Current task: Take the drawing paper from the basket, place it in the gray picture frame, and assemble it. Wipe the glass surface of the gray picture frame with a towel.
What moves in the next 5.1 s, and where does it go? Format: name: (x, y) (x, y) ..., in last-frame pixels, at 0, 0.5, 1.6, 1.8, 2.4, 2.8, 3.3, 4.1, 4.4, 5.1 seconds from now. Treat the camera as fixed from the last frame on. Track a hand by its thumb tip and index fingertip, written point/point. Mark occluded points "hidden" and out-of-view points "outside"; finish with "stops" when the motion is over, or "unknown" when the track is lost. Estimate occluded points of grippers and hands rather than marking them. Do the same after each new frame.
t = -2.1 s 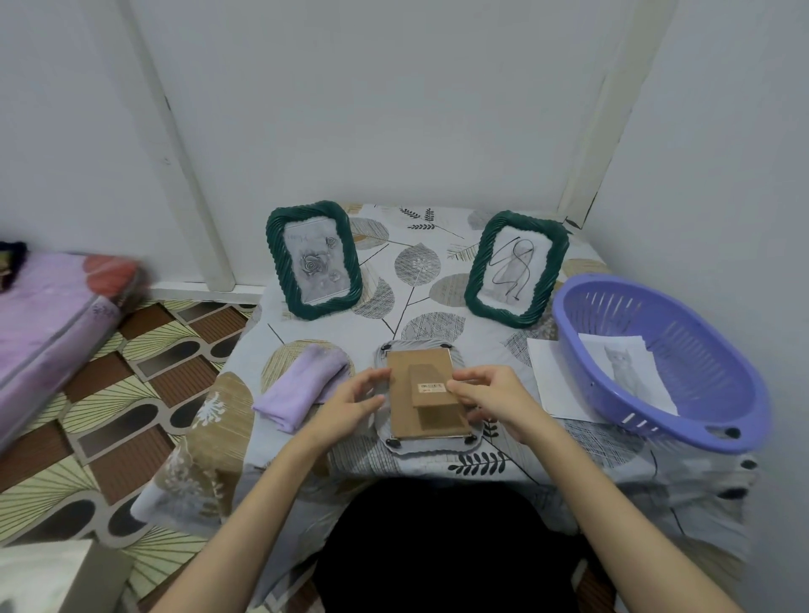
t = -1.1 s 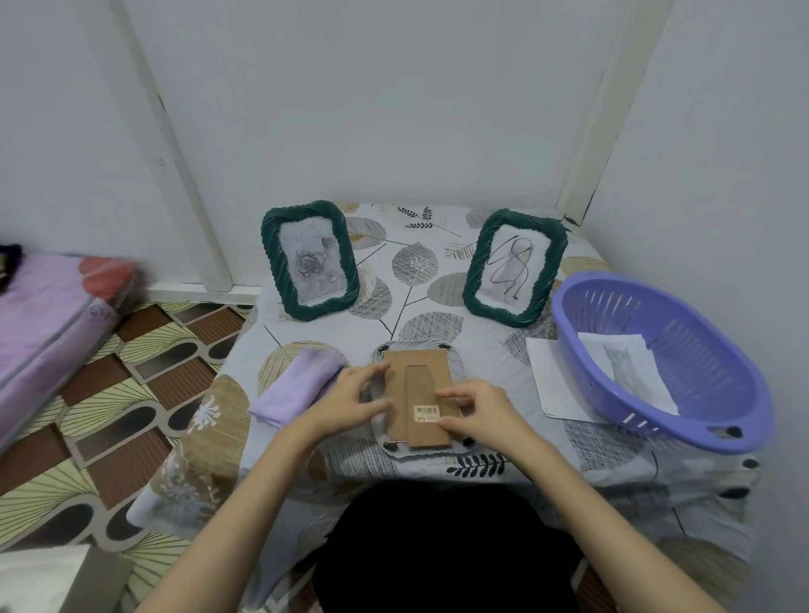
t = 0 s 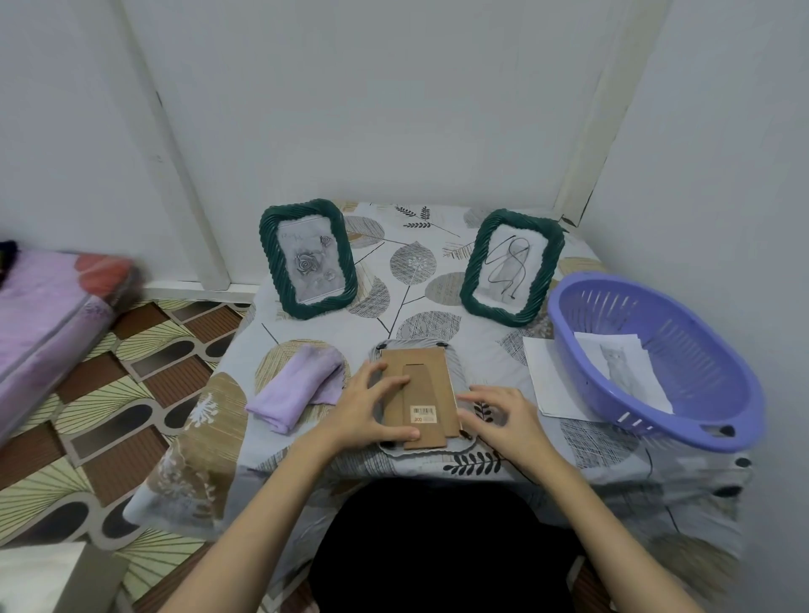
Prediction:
gray picture frame: (422, 398) (423, 397) (427, 402) (427, 402) (427, 402) (427, 402) (424, 400) (482, 375) (437, 387) (434, 406)
folded lilac towel: (296, 387) (296, 387) (296, 387) (296, 387) (296, 387) (296, 387) (296, 387) (296, 387) (296, 387) (313, 376)
left hand: (422, 438)/(411, 377) (401, 445)/(395, 383) (405, 356)/(393, 339) (406, 355)/(396, 340) (413, 359)/(397, 349) (410, 355)/(397, 352) (405, 387)/(383, 348) (434, 356)/(426, 335) (442, 410)/(398, 344) (301, 390)/(295, 374)
right hand: (452, 412)/(452, 394) (435, 432)/(430, 396) (444, 352)/(449, 338) (444, 353)/(447, 342) (445, 353)/(453, 337) (445, 355)/(451, 350) (439, 389)/(455, 352) (499, 359)/(489, 305) (468, 388)/(473, 344) (469, 405)/(467, 369)

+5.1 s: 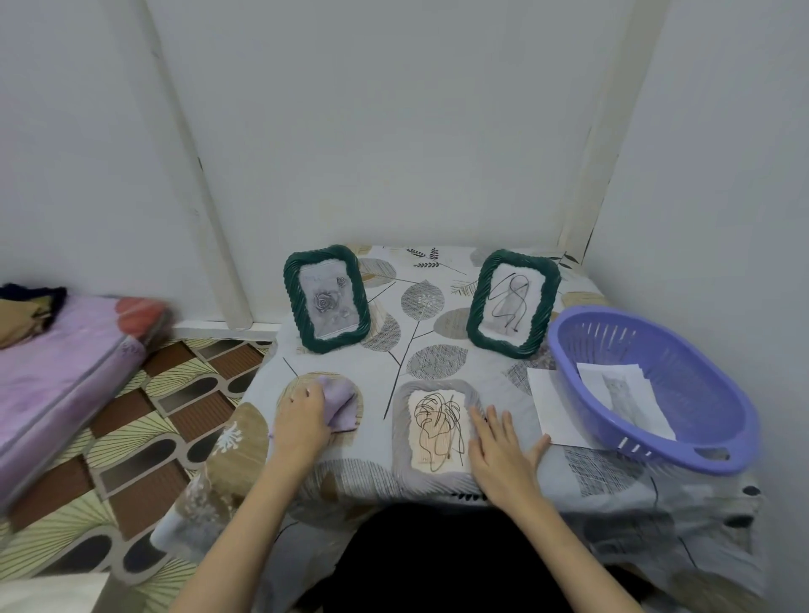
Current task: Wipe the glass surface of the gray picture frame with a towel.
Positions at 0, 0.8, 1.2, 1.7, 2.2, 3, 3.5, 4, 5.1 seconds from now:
folded lilac towel: (329, 404) (476, 386) (461, 414) (432, 425) (436, 425) (417, 427) (423, 440) (443, 447) (459, 434)
left hand: (318, 419)/(312, 404) (397, 376)/(410, 368) (434, 464)/(411, 390) (418, 472)/(396, 388) (419, 472)/(397, 387) (419, 471)/(397, 387) (419, 470)/(396, 387) (419, 491)/(401, 399) (422, 491)/(404, 402)
right hand: (475, 432)/(473, 398) (469, 382)/(481, 348) (456, 437)/(461, 401) (430, 449)/(422, 429) (439, 448)/(440, 423) (420, 440)/(404, 419) (436, 448)/(411, 425) (451, 469)/(435, 451) (449, 447)/(451, 423)

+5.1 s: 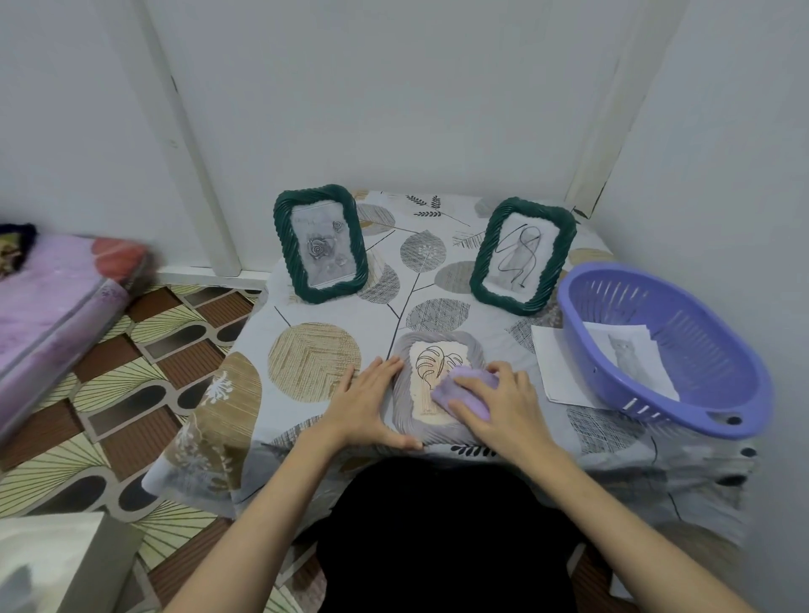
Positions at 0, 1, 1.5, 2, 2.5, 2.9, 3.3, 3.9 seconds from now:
folded lilac towel: (463, 391) (455, 361) (427, 387) (445, 405) (471, 385) (465, 367) (496, 382) (371, 374)
left hand: (423, 447)/(404, 356) (423, 448)/(406, 358) (420, 444)/(405, 357) (419, 448)/(406, 358) (420, 449)/(402, 354) (419, 445)/(402, 354) (421, 440)/(404, 355) (363, 373)/(376, 336)
right hand: (452, 404)/(453, 379) (443, 358)/(450, 351) (413, 396)/(415, 393) (439, 411)/(438, 409) (410, 378)/(412, 372) (453, 365)/(454, 357) (501, 374)/(492, 326) (443, 375)/(442, 343)

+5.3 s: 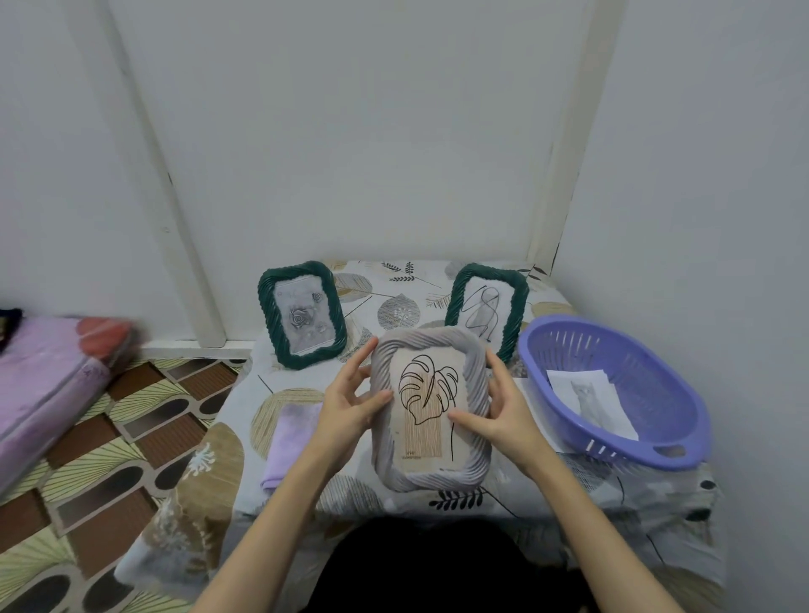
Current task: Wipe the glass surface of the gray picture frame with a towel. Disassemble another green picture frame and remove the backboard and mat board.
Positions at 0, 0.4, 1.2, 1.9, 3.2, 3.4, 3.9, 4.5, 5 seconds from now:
gray picture frame: (431, 409) (416, 372) (389, 306) stops
green picture frame with scribbled glass: (487, 310) (487, 310) (487, 310) (480, 315) (438, 393) (436, 401) (432, 450) stops
brown cardboard backboard: hidden hidden hidden hidden (429, 393) (432, 396) (429, 447) stops
left hand: (393, 392)/(381, 340) (383, 359)/(369, 312) (367, 299)/(361, 267) (430, 294)/(432, 265) (432, 365)/(428, 338) (399, 338)/(399, 319) (410, 435)/(390, 394) (415, 437)/(393, 404) (415, 434)/(393, 392)
right hand: (445, 414)/(470, 342) (436, 356)/(460, 295) (411, 301)/(409, 262) (493, 293)/(499, 263) (459, 356)/(472, 334) (470, 373)/(465, 336) (448, 404)/(447, 382) (423, 440)/(448, 406) (418, 436)/(444, 398)

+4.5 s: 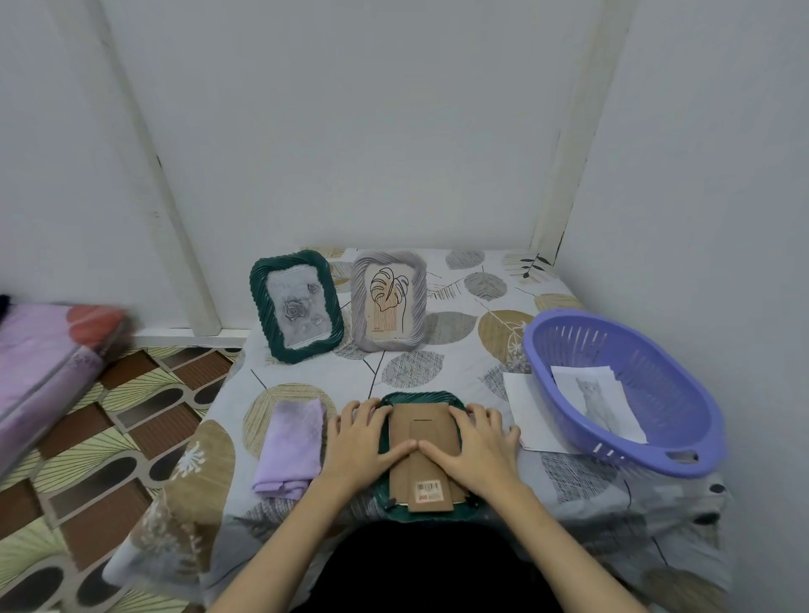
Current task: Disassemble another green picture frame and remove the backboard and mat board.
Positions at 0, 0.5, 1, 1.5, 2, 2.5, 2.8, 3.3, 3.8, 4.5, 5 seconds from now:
green picture frame with scribbled glass: (427, 456) (425, 451) (426, 447) (424, 436) (423, 437) (423, 437) (421, 436) (419, 434) (419, 436) (395, 436) (389, 433)
brown cardboard backboard: (425, 454) (424, 449) (425, 445) (421, 435) (422, 435) (422, 436) (420, 434) (419, 425) (427, 418) (476, 432) (466, 430)
left hand: (414, 440)/(391, 401) (414, 437)/(392, 389) (412, 443)/(393, 393) (407, 500)/(397, 464) (405, 495)/(395, 478) (404, 494)/(396, 479) (379, 438)/(377, 410) (376, 445)/(385, 420) (390, 456)/(392, 427) (370, 461)/(361, 432) (383, 437)/(361, 397)
right hand: (423, 442)/(448, 404) (417, 436)/(445, 396) (421, 447)/(447, 391) (448, 501)/(453, 457) (451, 497)/(453, 469) (451, 499)/(453, 471) (414, 439)/(460, 415) (411, 427)/(451, 425) (431, 416)/(452, 421) (470, 448)/(503, 432) (452, 458)/(486, 456)

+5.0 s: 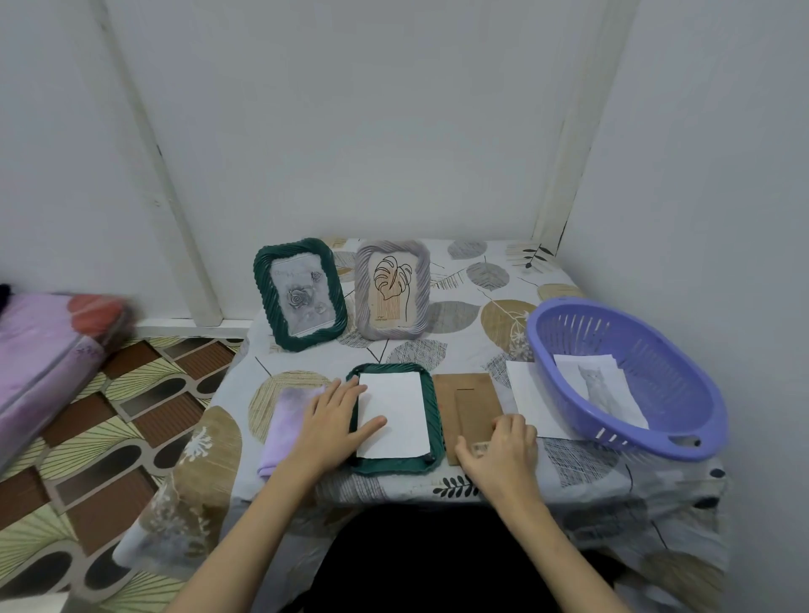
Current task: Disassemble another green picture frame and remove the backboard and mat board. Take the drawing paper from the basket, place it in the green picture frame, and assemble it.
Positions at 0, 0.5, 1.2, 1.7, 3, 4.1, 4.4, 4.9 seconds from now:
white mat sheet: (393, 413) (388, 414) (386, 396) (496, 383) (544, 410) stops
paper with cat drawing: (599, 389) (599, 389) (599, 389) (599, 389) (596, 385) (558, 339) (503, 345) (393, 397)
left hand: (389, 422)/(366, 384) (395, 412)/(363, 363) (379, 395)/(378, 352) (492, 389)/(485, 346) (558, 356)/(538, 322) (539, 300)/(567, 307) (486, 354)/(487, 314) (375, 415)/(372, 368)
right hand: (456, 443)/(489, 442) (404, 458)/(414, 441) (417, 438)/(432, 391) (560, 388)/(558, 353) (599, 380)/(619, 366) (552, 370)/(551, 348) (525, 353)/(514, 342) (413, 419)/(408, 387)

